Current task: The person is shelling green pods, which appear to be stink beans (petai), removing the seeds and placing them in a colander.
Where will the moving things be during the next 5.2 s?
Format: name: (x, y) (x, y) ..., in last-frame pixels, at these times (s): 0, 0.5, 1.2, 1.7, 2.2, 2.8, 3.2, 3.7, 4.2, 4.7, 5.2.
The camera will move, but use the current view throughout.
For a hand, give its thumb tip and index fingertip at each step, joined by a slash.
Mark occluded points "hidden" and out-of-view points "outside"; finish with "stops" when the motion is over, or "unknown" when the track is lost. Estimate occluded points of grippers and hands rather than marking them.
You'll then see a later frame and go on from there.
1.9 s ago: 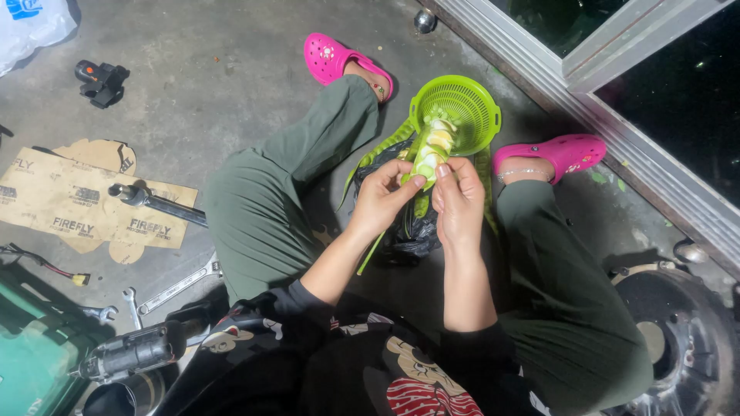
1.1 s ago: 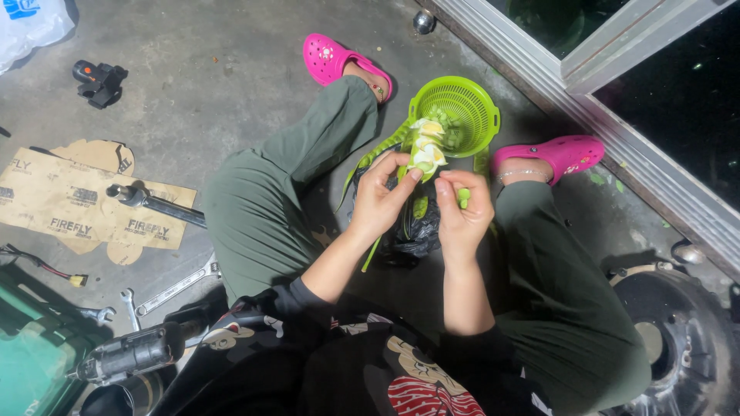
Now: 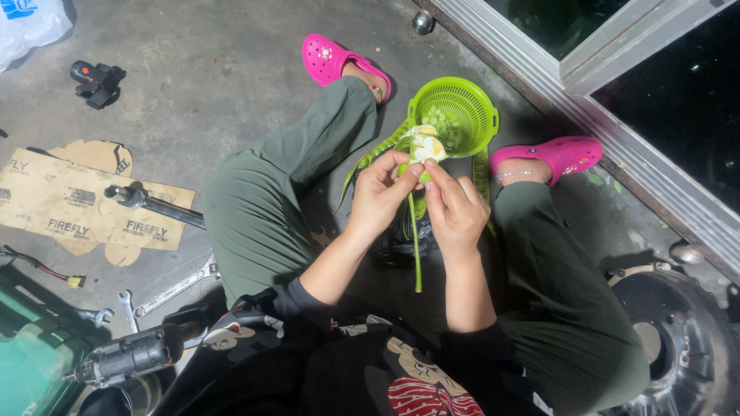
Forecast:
green petai pod with long stem: (424, 153) (427, 165) (429, 174) (424, 171) (430, 169) (431, 173) (428, 178) stops
handful of green petai seeds: (452, 198) (451, 200) (447, 200) (444, 201) (462, 174) (462, 176) stops
left hand: (418, 169)/(421, 166) (417, 177)/(416, 183) (419, 173)/(419, 181) (411, 159)/(415, 170) (408, 162)/(424, 172) (425, 168)/(428, 166) (424, 171)/(426, 172) (423, 170)/(427, 174) (425, 172)/(426, 179) (430, 180)/(431, 173) (425, 180)/(429, 176)
right hand: (431, 179)/(431, 162) (431, 183)/(435, 178) (460, 172)/(454, 170) (421, 189)/(425, 165) (444, 160)/(440, 165) (448, 161)/(444, 166) (449, 168)/(445, 171) (448, 170)/(446, 174) (445, 174)/(443, 176) (453, 171)/(451, 175) (452, 173)/(455, 181)

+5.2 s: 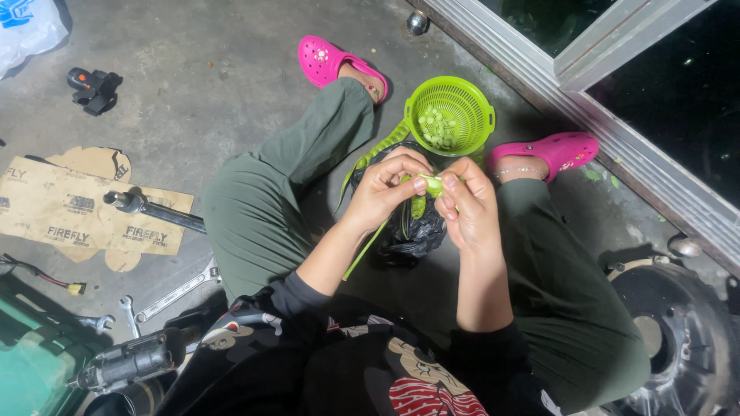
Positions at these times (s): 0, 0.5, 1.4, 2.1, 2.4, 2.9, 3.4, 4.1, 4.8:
green petai pod with long stem: (425, 185) (425, 176) (432, 155) (433, 164) (428, 167) (407, 180) (395, 192) (449, 208) (408, 199)
black plastic bag: (407, 224) (407, 224) (407, 224) (407, 224) (407, 224) (407, 224) (407, 224) (407, 224) (406, 187)
handful of green petai seeds: (464, 181) (462, 181) (451, 189) (449, 185) (469, 169) (491, 151) hidden hidden hidden
left hand: (422, 182)/(426, 179) (425, 176)/(431, 169) (424, 163)/(424, 159) (426, 165)/(420, 160) (415, 150)/(416, 152) (371, 151)/(376, 156) (363, 154)/(364, 162) (441, 228)/(437, 223) (372, 196)/(368, 188)
right hand: (449, 175)/(452, 183) (443, 172)/(444, 175) (431, 177)/(446, 170) (431, 173)/(432, 173) (438, 173)/(438, 172) (500, 130)/(496, 133) (498, 105)/(505, 94) (477, 193)/(442, 187) (398, 178)/(398, 177)

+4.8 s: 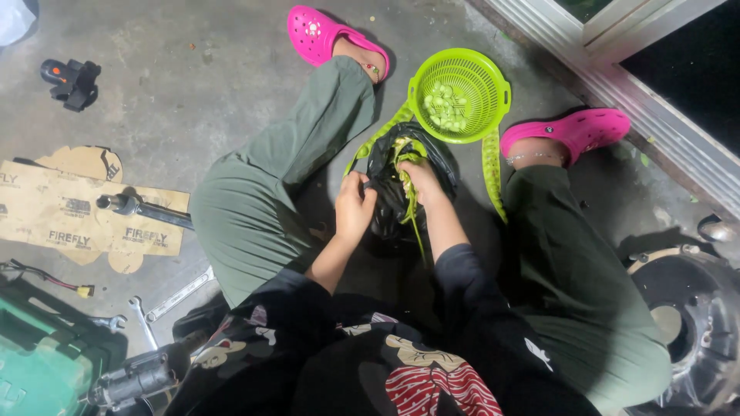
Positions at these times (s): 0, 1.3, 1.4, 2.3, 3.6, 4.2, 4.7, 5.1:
green petai pod with long stem: (408, 185) (400, 165) (400, 165) hidden hidden hidden hidden hidden
long twisted green petai pod: (493, 171) (498, 192) (487, 183) (397, 198) (403, 186) (409, 178) (403, 180) (395, 183)
black plastic bag: (402, 180) (401, 173) (388, 171) stops
left hand: (369, 188)/(364, 180) (446, 192)/(439, 173) (440, 152)/(452, 157) (395, 191)/(415, 172) (399, 163)/(406, 176) (410, 160)/(417, 177) (399, 160)/(409, 177) (392, 146)/(400, 162)
right hand: (397, 163)/(397, 162) (482, 220)/(485, 202) (474, 222)/(481, 199) (425, 194)/(422, 175) (423, 150)/(416, 154) (423, 161)/(418, 157) (419, 157)/(410, 154) (404, 173)/(403, 168)

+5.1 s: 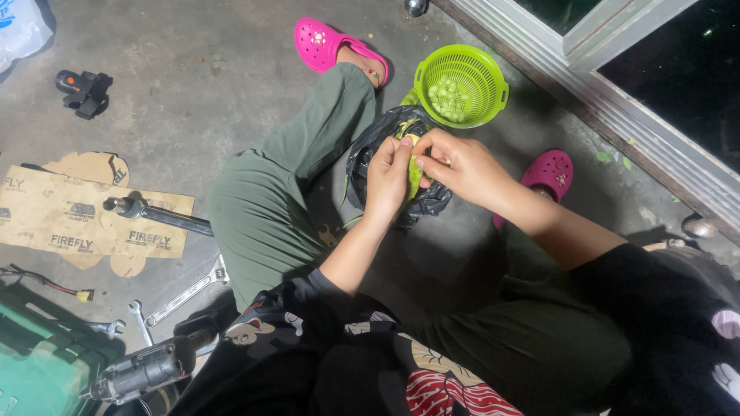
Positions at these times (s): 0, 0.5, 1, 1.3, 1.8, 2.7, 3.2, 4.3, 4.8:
long twisted green petai pod: (414, 169) (411, 157) (419, 161) (420, 168) (421, 171) (422, 184) (419, 182) (425, 180) (421, 173)
left hand: (406, 139)/(413, 154) (409, 148)/(415, 145) (419, 159)/(423, 150) (409, 153)/(419, 155) (412, 156)/(416, 162) (409, 149)/(414, 148) (408, 142)/(412, 153) (419, 154)/(422, 158) (419, 159)/(412, 165)
right hand: (419, 162)/(418, 158) (423, 153)/(419, 139) (430, 158)/(425, 141) (432, 163)/(424, 148) (439, 166)/(435, 159) (435, 167)/(433, 158) (436, 156)/(441, 152) (442, 153)/(436, 155) (435, 158)/(430, 149)

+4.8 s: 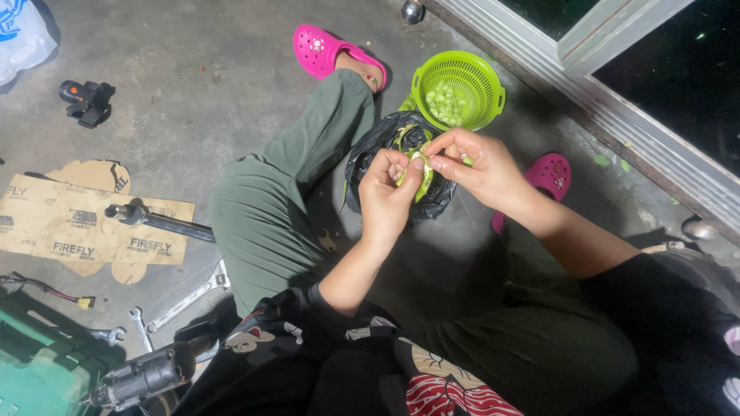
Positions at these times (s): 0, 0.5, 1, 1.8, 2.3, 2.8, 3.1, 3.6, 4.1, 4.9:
long twisted green petai pod: (421, 176) (415, 181) (419, 176) (416, 171) (412, 172) (412, 172) (402, 179) (406, 181) (421, 179) (428, 185)
handful of green petai seeds: (467, 159) hidden hidden (470, 164) (467, 165) (470, 163) (465, 170) (461, 173) (480, 158) (466, 171)
left hand: (419, 162)/(412, 168) (432, 170)/(412, 174) (433, 169)/(413, 173) (415, 163)/(410, 152) (409, 163)/(408, 155) (414, 168)/(412, 157) (415, 170)/(411, 164) (418, 173)/(412, 162) (409, 158)/(406, 163) (421, 169)/(424, 162)
right hand: (435, 160)/(429, 152) (432, 162)/(434, 163) (438, 160)/(437, 165) (435, 169)/(432, 160) (432, 173)/(428, 164) (435, 170)/(429, 161) (429, 178)/(428, 167) (431, 178)/(434, 168) (471, 132)/(473, 148) (437, 172)/(436, 155)

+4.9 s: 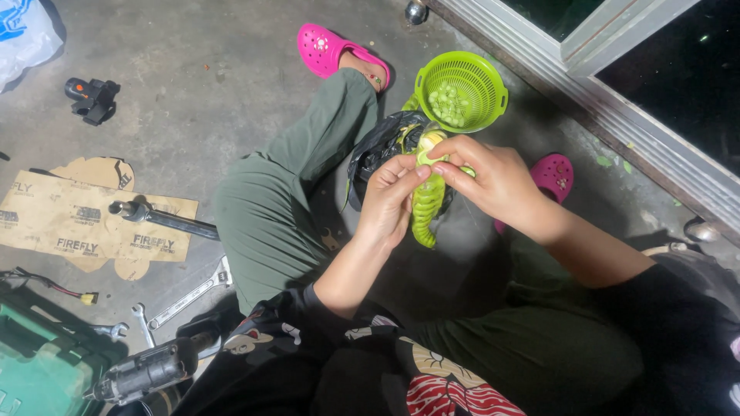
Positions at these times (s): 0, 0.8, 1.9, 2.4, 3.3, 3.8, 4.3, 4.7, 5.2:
handful of green petai seeds: (467, 171) (472, 170) hidden hidden hidden (481, 177) (481, 170) (482, 164) hidden
left hand: (422, 169)/(426, 161) (425, 176)/(425, 165) (420, 174)/(421, 174) (421, 174)/(421, 179) (419, 167)/(426, 168) (405, 165)/(421, 152) (430, 189)/(445, 159) (429, 171)/(455, 162) (421, 166)/(451, 164)
right hand: (438, 171)/(437, 155) (439, 176)/(430, 156) (444, 185)/(439, 172) (453, 191)/(440, 182) (452, 167)/(451, 159) (453, 179)/(451, 169) (447, 184)/(442, 169) (452, 164)/(451, 162) (450, 165)/(446, 168)

